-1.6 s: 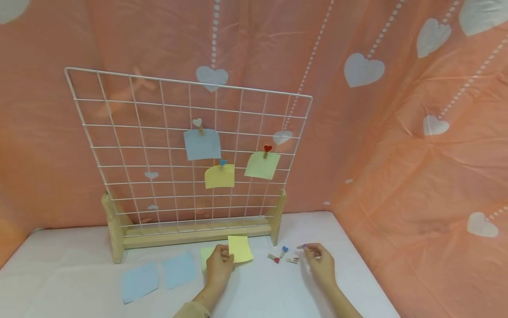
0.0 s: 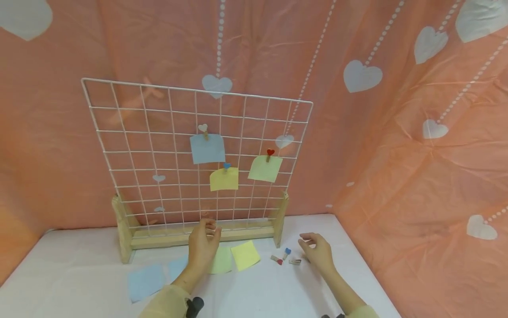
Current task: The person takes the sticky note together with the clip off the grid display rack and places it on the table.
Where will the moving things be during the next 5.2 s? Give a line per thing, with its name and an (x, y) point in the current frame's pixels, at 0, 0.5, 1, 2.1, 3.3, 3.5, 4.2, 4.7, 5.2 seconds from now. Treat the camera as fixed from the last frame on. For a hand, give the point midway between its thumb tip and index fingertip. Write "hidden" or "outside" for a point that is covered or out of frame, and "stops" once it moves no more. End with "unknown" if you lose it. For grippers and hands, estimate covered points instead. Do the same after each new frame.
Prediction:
yellow sticky note: (224, 179) (224, 179) (224, 179) (224, 180) (224, 181) (225, 184) (219, 192) (213, 199) (202, 208)
light blue heart clip: (226, 167) (226, 167) (226, 167) (226, 167) (228, 168) (230, 170) (242, 172) (253, 184) (260, 192)
left hand: (214, 227) (208, 212) (207, 198) (211, 179) (210, 180) (210, 183) (202, 192) (195, 201) (184, 208)
right hand: (297, 240) (279, 215) (261, 198) (227, 170) (224, 166) (225, 166) (240, 170) (251, 183) (258, 191)

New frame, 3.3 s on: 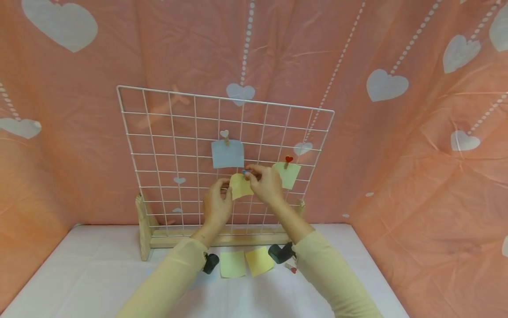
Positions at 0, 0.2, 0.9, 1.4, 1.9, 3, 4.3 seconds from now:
yellow sticky note: (241, 185) (242, 189) (236, 197) (230, 205) (220, 214) (196, 234) (156, 266)
light blue heart clip: (246, 173) (248, 175) (260, 177) (271, 190) (277, 198) (295, 222) (309, 262)
left hand: (229, 184) (228, 187) (220, 196) (213, 204) (203, 211) (178, 231) (134, 263)
right hand: (242, 171) (243, 171) (258, 175) (268, 188) (275, 197) (293, 222) (308, 262)

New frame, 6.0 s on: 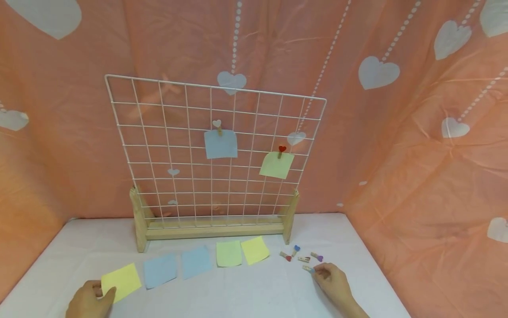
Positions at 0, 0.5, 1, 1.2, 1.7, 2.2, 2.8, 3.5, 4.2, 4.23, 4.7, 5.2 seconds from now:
green sticky note: (276, 165) (276, 165) (276, 165) (276, 165) (276, 165) (276, 165) (276, 165) (276, 165) (277, 166) (277, 166) (277, 166) (270, 174)
right hand: (312, 274) (313, 271) (309, 250) (308, 242) (303, 221) (301, 199) (293, 181) (284, 153) (279, 148) (279, 148) (279, 150) (287, 150)

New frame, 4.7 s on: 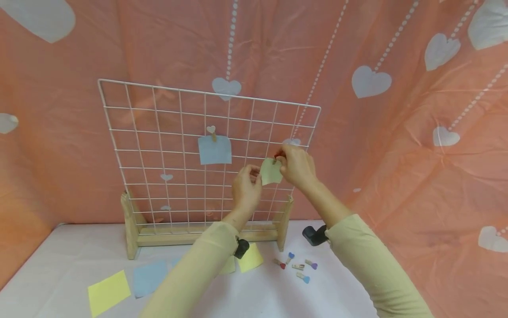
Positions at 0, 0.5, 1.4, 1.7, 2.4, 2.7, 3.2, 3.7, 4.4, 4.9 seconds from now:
green sticky note: (271, 171) (264, 180) (236, 200) (227, 206) (198, 235) (191, 244) (189, 268) (183, 289) (175, 309) (175, 311)
red heart clip: (276, 158) (281, 160) (293, 182) (295, 190) (299, 220) (299, 229) (296, 247) (294, 262) (290, 276) (293, 280)
left hand: (258, 173) (249, 181) (220, 203) (210, 209) (181, 238) (172, 248) (171, 269) (167, 286) (162, 300) (162, 305)
right hand: (274, 156) (281, 156) (292, 183) (295, 191) (298, 222) (298, 231) (296, 248) (294, 262) (288, 275) (292, 281)

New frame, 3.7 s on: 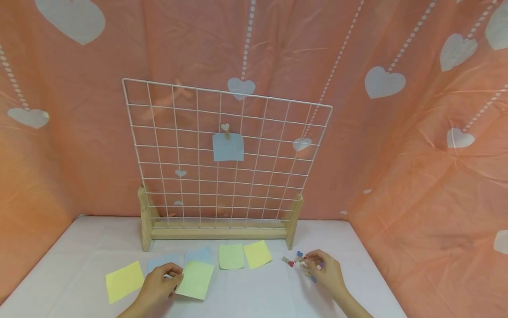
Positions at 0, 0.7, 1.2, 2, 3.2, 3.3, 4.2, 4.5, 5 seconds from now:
green sticky note: (195, 280) (188, 298) (188, 301) (186, 302) (182, 302) stops
red heart clip: (302, 259) (299, 272) (302, 276) (302, 281) stops
left hand: (180, 276) (175, 289) (175, 295) (169, 296) (173, 225) (175, 220) (188, 188) (195, 176) (205, 161)
right hand: (303, 260) (297, 272) (300, 278) (303, 277) (278, 218) (277, 214) (256, 180) (249, 164) (238, 142)

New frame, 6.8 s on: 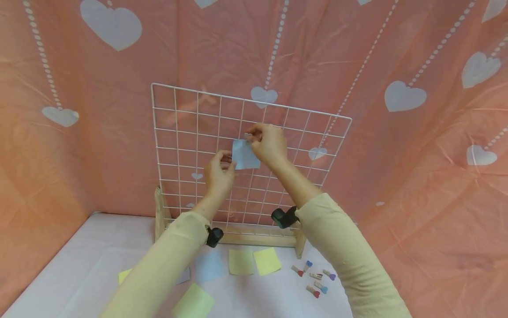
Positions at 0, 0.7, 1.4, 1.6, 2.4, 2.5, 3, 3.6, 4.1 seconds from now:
blue sticky note: (246, 155) (240, 166) (238, 183) (238, 191) (236, 213) (235, 215) (235, 222) (234, 231) (233, 244)
white heart clip: (249, 137) (266, 144) (285, 166) (290, 174) (302, 197) (302, 201) (307, 214) (309, 226) (311, 236)
left hand: (232, 159) (225, 171) (223, 188) (223, 195) (221, 216) (220, 219) (222, 225) (220, 234) (219, 246)
right hand: (244, 135) (262, 142) (281, 166) (286, 173) (301, 198) (302, 202) (305, 213) (307, 226) (308, 236)

